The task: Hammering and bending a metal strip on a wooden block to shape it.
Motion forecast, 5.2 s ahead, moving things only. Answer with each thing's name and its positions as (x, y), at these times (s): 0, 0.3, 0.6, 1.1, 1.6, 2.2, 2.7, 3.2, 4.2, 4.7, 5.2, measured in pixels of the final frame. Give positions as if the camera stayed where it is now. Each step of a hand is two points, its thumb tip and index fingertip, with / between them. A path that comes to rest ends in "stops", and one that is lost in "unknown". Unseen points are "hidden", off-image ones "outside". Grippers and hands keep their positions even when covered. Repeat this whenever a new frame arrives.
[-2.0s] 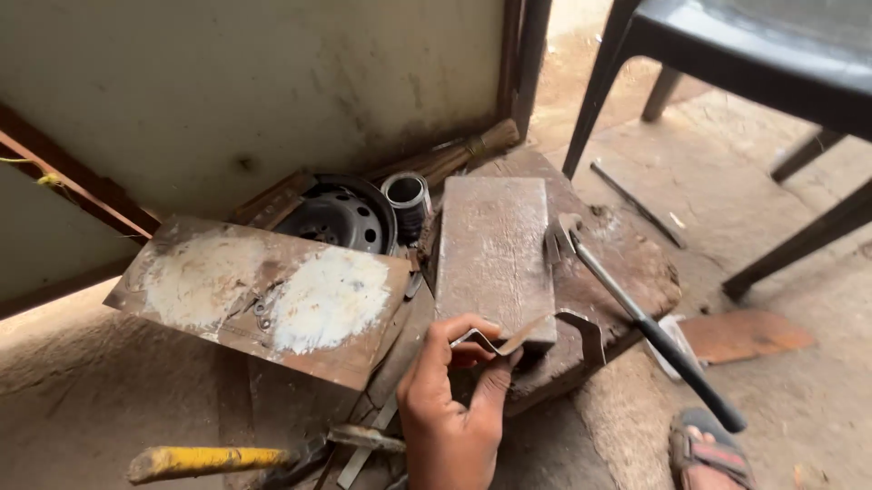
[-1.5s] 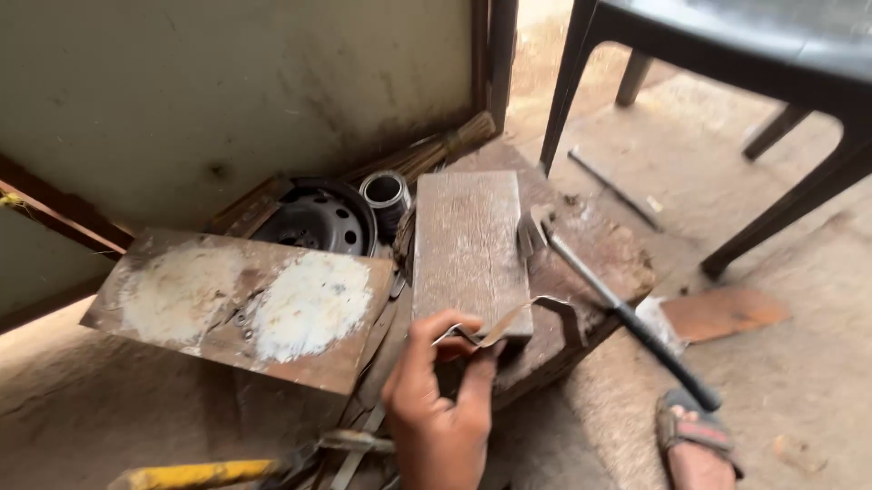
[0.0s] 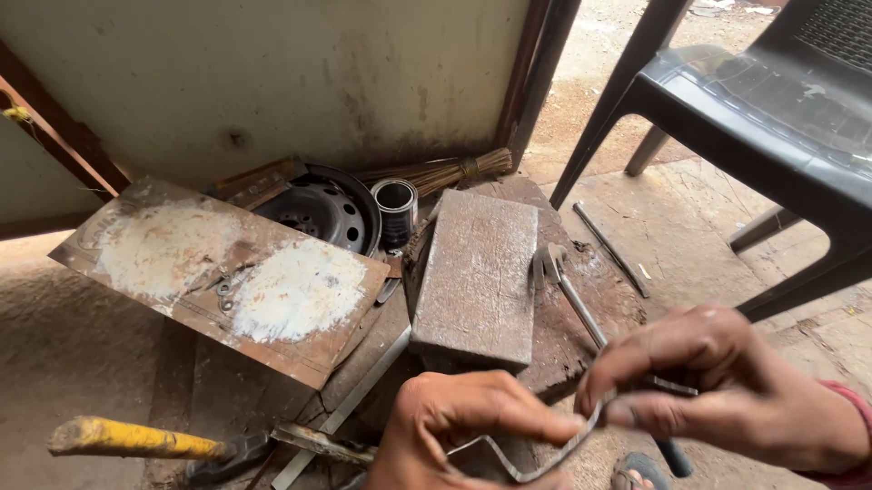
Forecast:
bent metal strip: (561, 455) outside (579, 426) (543, 432) (543, 440) outside (467, 471) (465, 487) (291, 429) (446, 328) (447, 329)
claw hammer with black grip: (599, 340) (599, 340) (599, 340) (599, 340) (599, 340) (599, 340) (599, 340) (599, 340) (599, 340) (599, 340) (605, 357)
left hand: (551, 477)/(563, 425) outside (549, 441)/(523, 338) (555, 453)/(468, 286) (581, 466)/(467, 281) (342, 353)/(387, 416) (331, 358)/(384, 408) (335, 371)/(389, 418) (69, 448)/(163, 417) (423, 341)/(422, 342) (438, 354)/(439, 367)
right hand: (624, 403)/(599, 388) outside (627, 414)/(603, 403) (590, 434)/(578, 401) (591, 447)/(569, 416) (535, 481)/(507, 451) (640, 413)/(611, 372) outside/(487, 457) (342, 398)/(352, 372) (596, 338)/(653, 294) (597, 330)/(602, 319)

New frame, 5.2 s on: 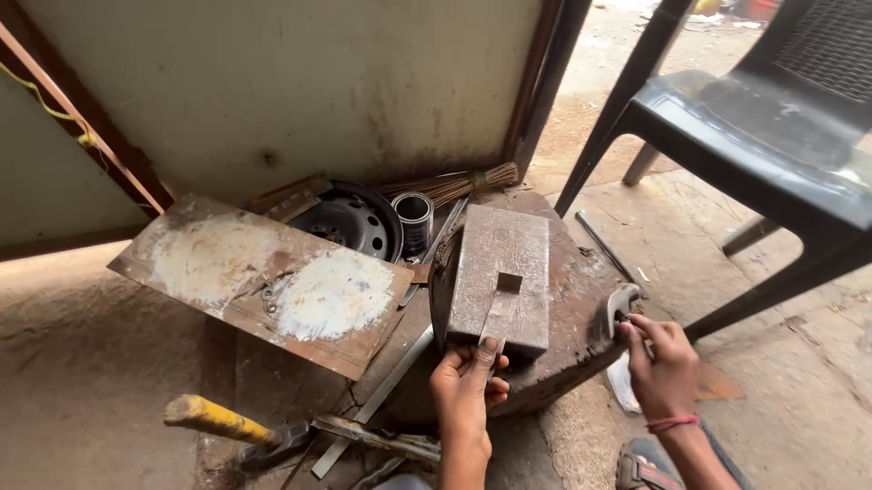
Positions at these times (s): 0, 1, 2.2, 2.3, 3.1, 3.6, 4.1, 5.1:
bent metal strip: (499, 321) (512, 331) (522, 332) (527, 327) (513, 334) (508, 327) (570, 340) (566, 346)
claw hammer with black grip: (643, 340) (610, 390) (700, 408) (720, 382) (676, 344) (686, 320) (650, 307) (672, 354)
left hand: (492, 342)/(491, 355) (504, 343)/(499, 353) (507, 337)/(499, 357) (514, 339)/(503, 356) (511, 347)/(505, 361) (509, 337)/(496, 362) (546, 378)/(535, 362) (558, 376)/(544, 358)
right hand: (630, 327)/(635, 318) (599, 396)/(608, 413) (659, 394)/(671, 407) (670, 388)/(675, 396) (629, 356)/(634, 362) (643, 330)/(643, 344) (624, 320)/(639, 316) (623, 348)/(644, 329)

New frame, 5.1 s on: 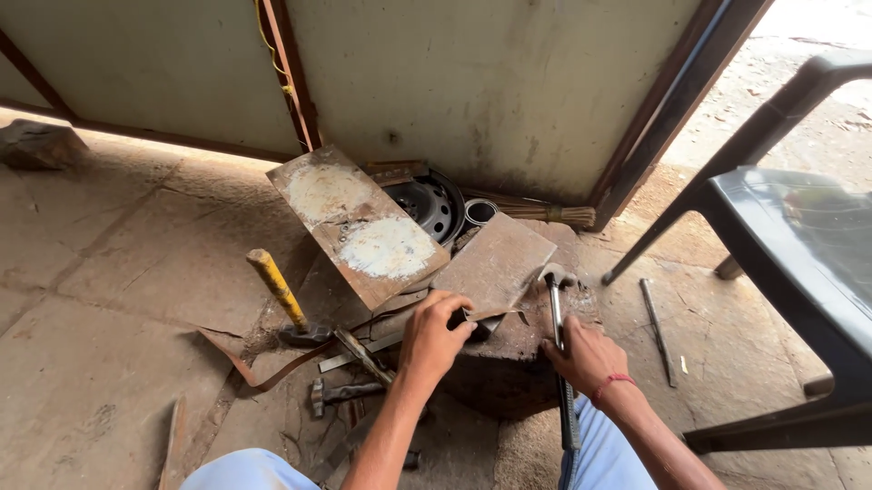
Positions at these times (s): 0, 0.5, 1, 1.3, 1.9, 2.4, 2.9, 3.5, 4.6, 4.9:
bent metal strip: (488, 312) (501, 311) (493, 317) (456, 290) (475, 299) (476, 324) (469, 315) (465, 323) (467, 315) (470, 309)
claw hammer with black grip: (560, 347) (558, 357) (558, 357) (565, 347) (585, 342) (592, 345) (554, 348) (577, 348) (558, 349) (562, 338)
left hand: (473, 329)/(469, 312) (480, 310)/(473, 299) (473, 312)/(467, 304) (447, 290)/(446, 295) (469, 307)/(474, 318) (454, 329)/(448, 336) (448, 324)/(434, 341) (444, 326)/(426, 343) (444, 319)/(432, 338) (444, 314)/(431, 333)
right hand: (545, 344)/(572, 340) (533, 333)/(528, 317) (523, 328)/(515, 336) (558, 353)/(582, 345) (580, 365)/(591, 352) (581, 372)/(586, 379) (569, 358)/(570, 369) (574, 365)/(576, 380) (567, 366)/(573, 379) (567, 364)/(567, 369)

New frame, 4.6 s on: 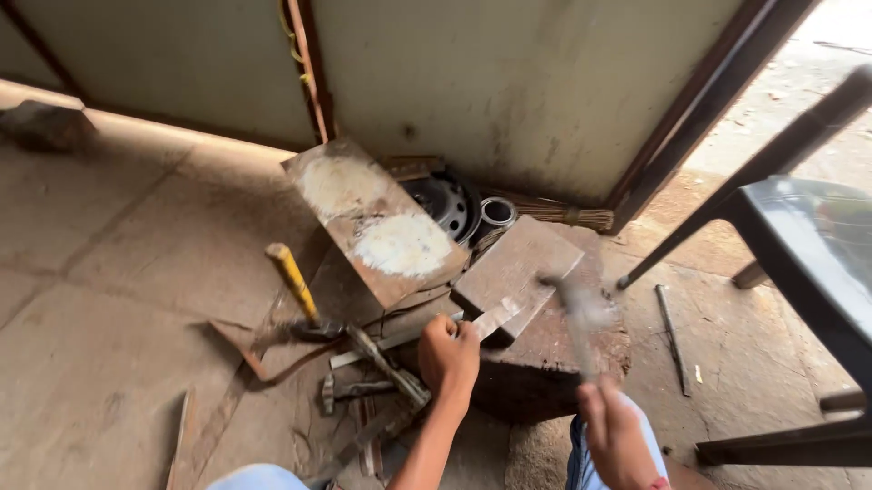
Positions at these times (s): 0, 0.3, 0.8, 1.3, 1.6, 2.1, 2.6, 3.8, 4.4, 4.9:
bent metal strip: (488, 321) (491, 316) (494, 323) (498, 306) (498, 300) (476, 287) (529, 316) (525, 285) (533, 287) (533, 306)
claw hammer with black grip: (586, 365) (591, 354) (571, 360) (603, 359) (605, 375) (582, 376) (608, 384) stops
left hand: (464, 324)/(451, 344) (464, 319)/(451, 339) (469, 320)/(452, 337) (479, 307)/(462, 317) (480, 304)/(465, 303) (454, 291)/(451, 284) (512, 313)/(509, 302) (510, 291)/(507, 294) (515, 288)/(526, 282) (523, 321)/(521, 328)
right hand: (591, 382)/(596, 395) (591, 379)/(589, 384) (574, 377)/(579, 402) (597, 379)/(590, 402) (581, 390)/(587, 400) (556, 396)/(572, 400) (549, 337)/(565, 308) (542, 295)/(541, 282) (564, 290)/(544, 281) (545, 305)/(539, 299)

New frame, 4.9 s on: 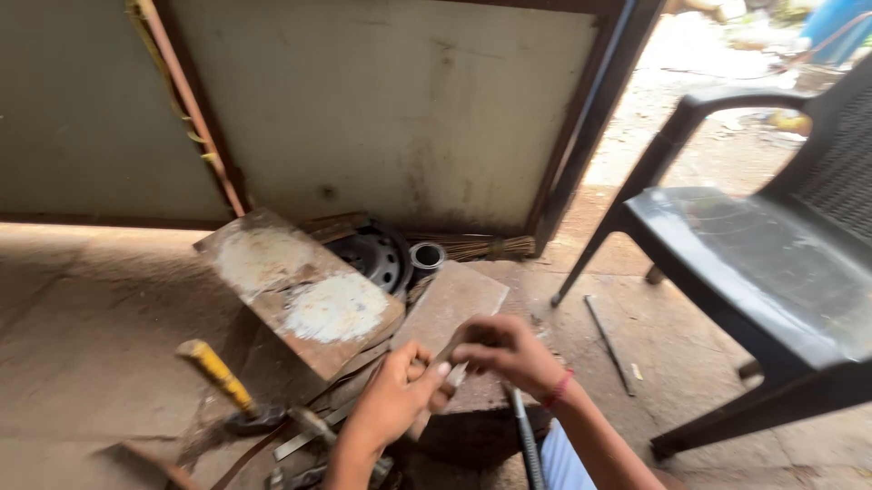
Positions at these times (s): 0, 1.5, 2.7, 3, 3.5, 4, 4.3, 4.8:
bent metal strip: (450, 347) (440, 396) (441, 339) (425, 353) (458, 370) (457, 326) (440, 326) (441, 321)
claw hammer with black grip: (518, 406) (518, 406) (529, 412) (536, 410) (538, 407) (544, 396) (547, 397) (563, 400)
left hand: (443, 365)/(444, 371) (438, 396)/(433, 384) (435, 350)/(440, 353) (438, 354)/(438, 348) (466, 381)/(461, 355) (448, 319)/(456, 312) (420, 308)/(424, 325) (416, 313)/(417, 314)
right hand: (460, 344)/(454, 338) (452, 397)/(446, 383) (518, 429)/(530, 412) (530, 421)/(534, 416) (525, 412)/(529, 417) (522, 415)/(528, 427) (525, 413)/(531, 427) (537, 399)/(546, 421)

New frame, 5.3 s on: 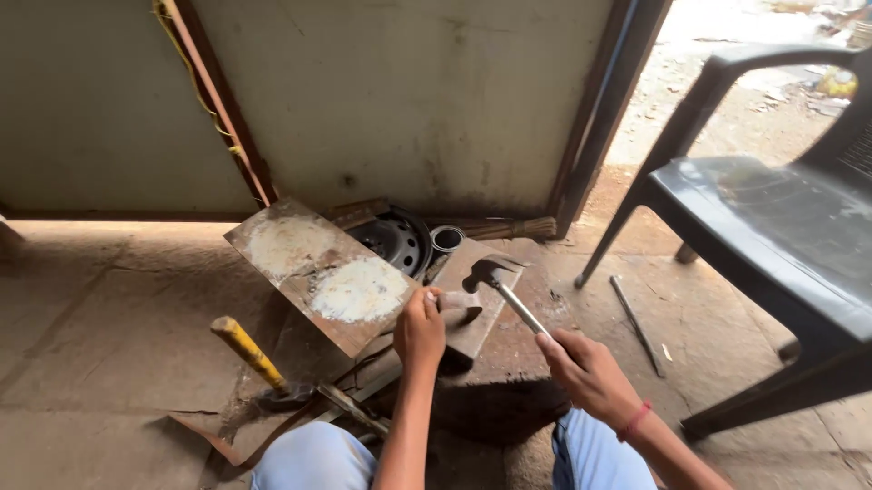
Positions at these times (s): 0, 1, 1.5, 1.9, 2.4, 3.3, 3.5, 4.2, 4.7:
bent metal strip: (458, 299) (460, 300) (451, 307) (458, 297) (429, 292) (487, 315) (482, 304) (493, 315) (492, 311)
claw hammer with black grip: (538, 329) (561, 319) (554, 376) (547, 380) (545, 380) (541, 375) (539, 372) (533, 375) (496, 400)
left hand: (429, 293)/(439, 294) (427, 295)/(441, 295) (423, 293)/(431, 294) (440, 290)/(453, 282) (437, 293)/(431, 287) (496, 327)/(491, 300) (490, 312)/(484, 299) (487, 310)/(491, 296) (483, 318)/(489, 294)
right hand: (546, 336)/(554, 368) (559, 338)/(561, 365) (533, 380)/(544, 394) (533, 397)/(541, 404) (535, 398)/(543, 400) (524, 389)/(533, 393) (522, 387)/(530, 390) (515, 381)/(519, 395) (487, 402)/(484, 418)

